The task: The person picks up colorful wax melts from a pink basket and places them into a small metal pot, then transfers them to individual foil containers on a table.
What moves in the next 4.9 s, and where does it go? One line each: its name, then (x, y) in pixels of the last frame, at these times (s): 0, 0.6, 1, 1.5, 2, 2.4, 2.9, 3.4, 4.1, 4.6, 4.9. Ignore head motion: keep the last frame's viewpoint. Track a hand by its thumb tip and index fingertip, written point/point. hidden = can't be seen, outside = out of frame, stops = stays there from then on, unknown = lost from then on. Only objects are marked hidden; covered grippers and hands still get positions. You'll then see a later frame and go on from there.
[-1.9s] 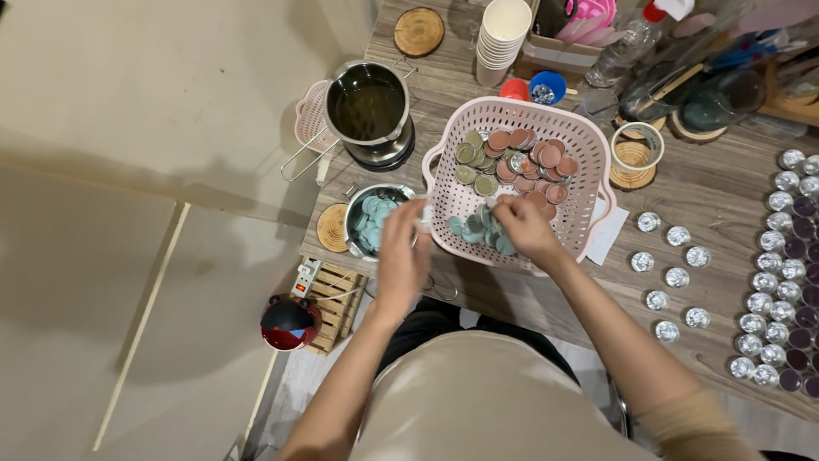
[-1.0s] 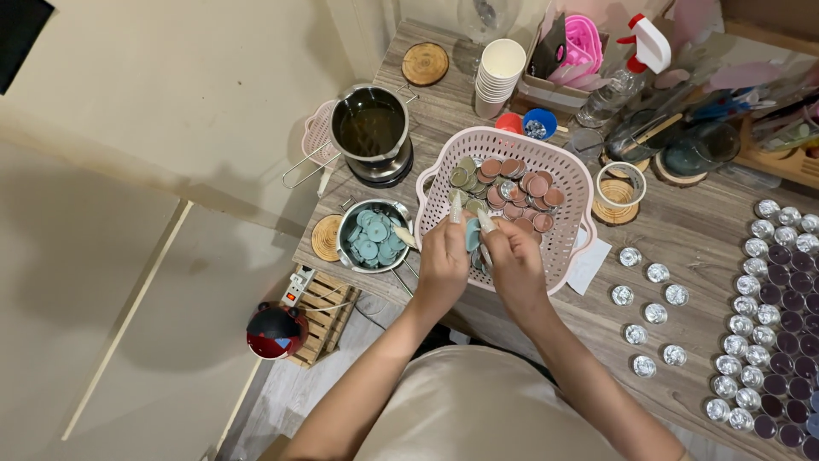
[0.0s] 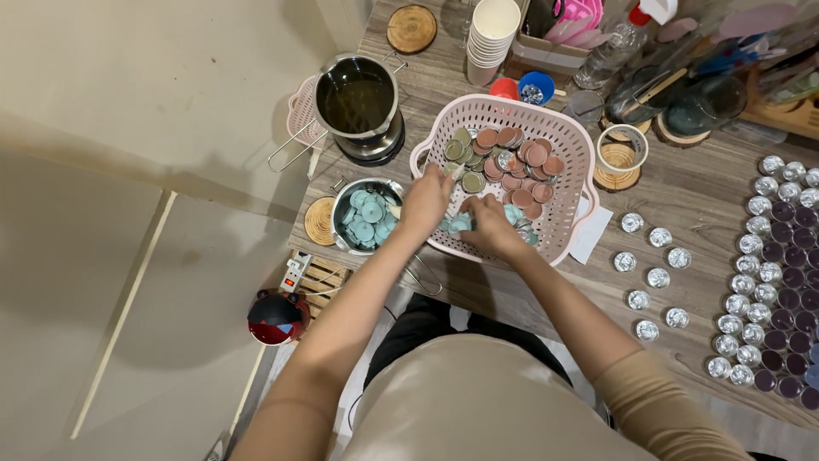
teal wax disc: hidden (442, 222) (436, 210) (435, 213) (405, 212) (379, 211) (369, 194) hidden hidden hidden hidden
silver foil tealight cup: hidden hidden hidden hidden hidden hidden (265, 227) (315, 230) (658, 278) (683, 290) (693, 291)
left hand: (452, 178)/(442, 181) (415, 177)/(403, 152) (402, 215)/(400, 202) (424, 198)/(432, 200) (415, 218)/(414, 206) (391, 219)/(376, 193) (232, 226)/(274, 235) (310, 235)/(302, 221) (521, 229)/(511, 192) (518, 222)/(507, 208) (473, 197)/(458, 187)
right hand: (462, 238)/(465, 210) (447, 229)/(451, 218) (448, 216)/(448, 208) (456, 215)/(474, 211) (422, 218)/(429, 220) (388, 211)/(397, 213) (378, 196)/(388, 196) (373, 238)/(383, 227) (696, 287)/(697, 282) (723, 286)/(737, 286) (739, 285)/(757, 280)

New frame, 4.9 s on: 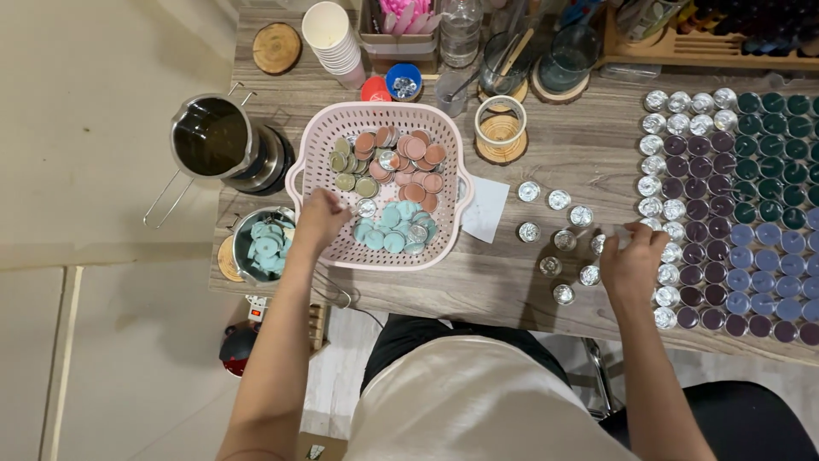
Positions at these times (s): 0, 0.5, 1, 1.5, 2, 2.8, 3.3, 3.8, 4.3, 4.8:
teal wax disc: hidden hidden hidden (365, 223) (292, 257) (232, 269) (217, 248) hidden hidden hidden
silver foil tealight cup: hidden hidden hidden hidden hidden hidden (160, 292) (202, 283) (470, 263) (518, 255)
left hand: (350, 214)/(335, 207) (382, 223)/(370, 194) (407, 235)/(398, 225) (362, 227)/(376, 226) (273, 246)/(308, 231) (209, 268)/(237, 248) (132, 296)/(185, 295) (186, 293)/(193, 279) (366, 254)/(371, 238) (408, 243)/(407, 231)
right hand: (614, 235)/(631, 226) (521, 223)/(533, 204) (507, 221)/(516, 206) (371, 218)/(378, 224) (288, 251)/(297, 251) (240, 261)/(249, 277) (218, 236)/(238, 242) (237, 267)/(254, 267) (484, 270)/(484, 265) (531, 258)/(533, 262)

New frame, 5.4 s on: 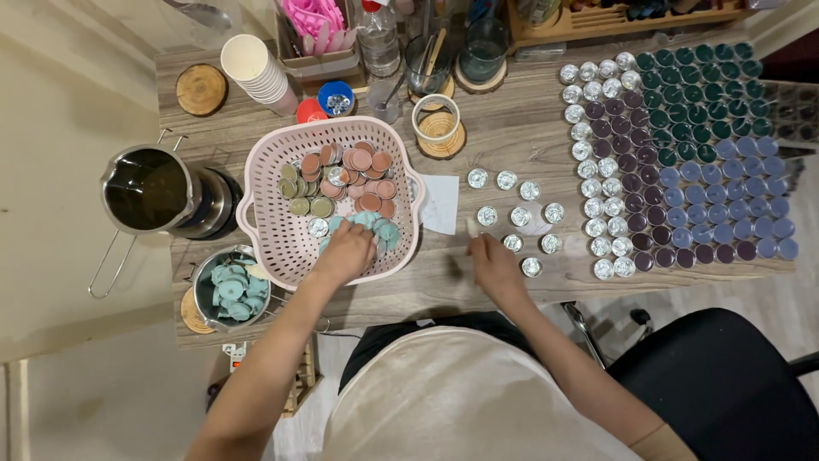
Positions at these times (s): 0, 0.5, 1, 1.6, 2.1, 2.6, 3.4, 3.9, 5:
teal wax disc: hidden hidden (279, 285) (225, 285) (200, 293) (183, 305) (186, 315) (95, 315) hidden
silver foil tealight cup: hidden hidden hidden hidden hidden hidden hidden (319, 227) (442, 256)
left hand: (373, 245)/(368, 240) (322, 266)/(320, 257) (254, 292)/(257, 290) (204, 305)/(203, 311) (183, 308)/(181, 315) (169, 314)/(171, 312) (164, 323)/(181, 334) (66, 336)/(95, 341) (221, 310)/(199, 323)
right hand: (477, 236)/(474, 255) (332, 285)/(312, 241) (290, 270)/(277, 266) (245, 261)/(229, 276) (210, 276)/(200, 280) (187, 291)/(177, 296) (193, 299)/(186, 302) (284, 229)/(272, 233) (470, 265)/(460, 271)

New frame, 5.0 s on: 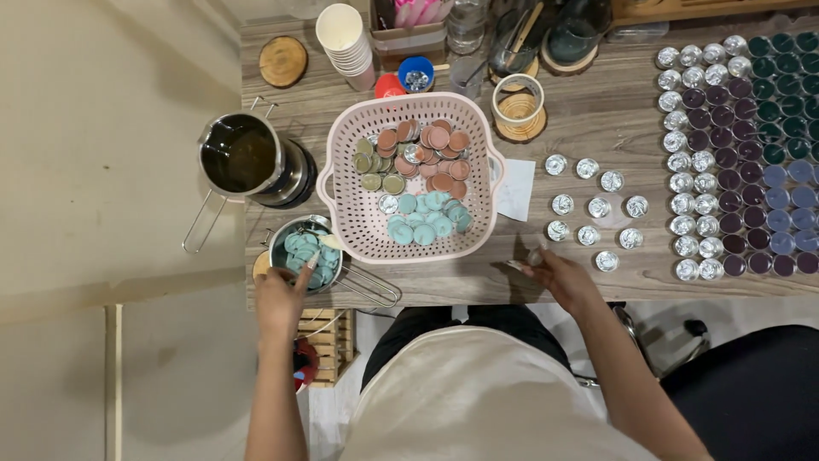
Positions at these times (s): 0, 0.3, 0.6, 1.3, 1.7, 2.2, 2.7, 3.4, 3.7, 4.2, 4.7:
silver foil tealight cup: (514, 238) (534, 246) (543, 254) stops
teal wax disc: hidden hidden hidden hidden (476, 209) (453, 217) (394, 232) (294, 235) (289, 256) hidden hidden
silver foil tealight cup: hidden hidden hidden hidden hidden hidden hidden (439, 199) (505, 189) (587, 206) (574, 185)
left hand: (310, 266)/(288, 277) (390, 240)/(373, 221) (455, 230)/(438, 204) (466, 226)/(458, 211) (467, 214)/(458, 193) (438, 232)/(423, 200) (386, 245)/(379, 232) (280, 244)/(284, 245) (290, 259)/(282, 264) (283, 243)/(264, 237) (467, 233)/(457, 212)
right hand: (547, 249)/(534, 254) (548, 233)/(541, 258) (566, 247)/(572, 273) (576, 241)/(579, 248) (564, 217)/(556, 226) (472, 200)/(443, 218) (406, 215)/(379, 231) (423, 185)/(407, 205) (502, 183)/(484, 180) (593, 203)/(593, 198) (587, 181)/(595, 176)

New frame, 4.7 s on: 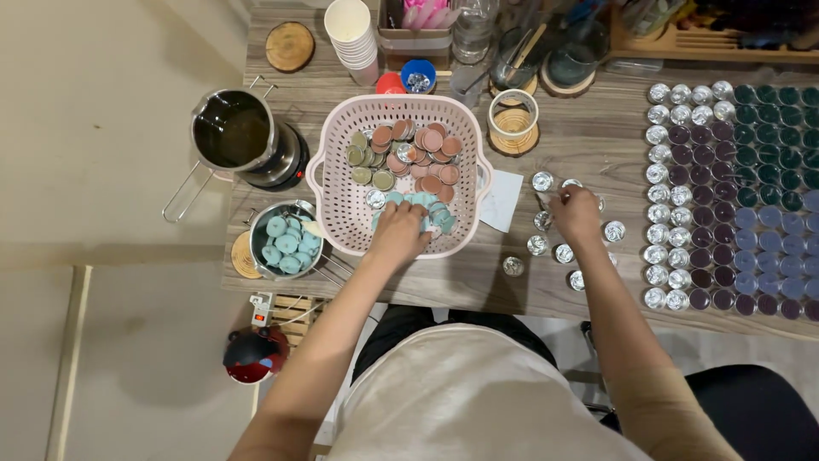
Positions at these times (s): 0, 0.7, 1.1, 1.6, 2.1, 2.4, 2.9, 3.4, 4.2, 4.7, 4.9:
teal wax disc: hidden hidden hidden (442, 198) (391, 211) (366, 212) (314, 208) (303, 209) (286, 197) (320, 215) hidden
left hand: (429, 234)/(422, 213) (437, 216)/(434, 215) (443, 212)/(443, 206) (437, 206)/(430, 206) (387, 221)/(384, 222) (353, 218)/(357, 227) (283, 212)/(293, 225) (279, 217)/(288, 232) (271, 206)/(281, 220) (322, 216)/(312, 223) (317, 221)/(306, 227)
right hand: (553, 198)/(561, 194) (586, 210)/(594, 201) (572, 216)/(578, 206) (489, 205)/(487, 192) (404, 210)/(394, 209) (379, 203)/(369, 198) (346, 192)/(336, 195) (305, 227)/(301, 197) (368, 183)/(368, 167) (424, 223)/(430, 201) (410, 211)/(418, 184)

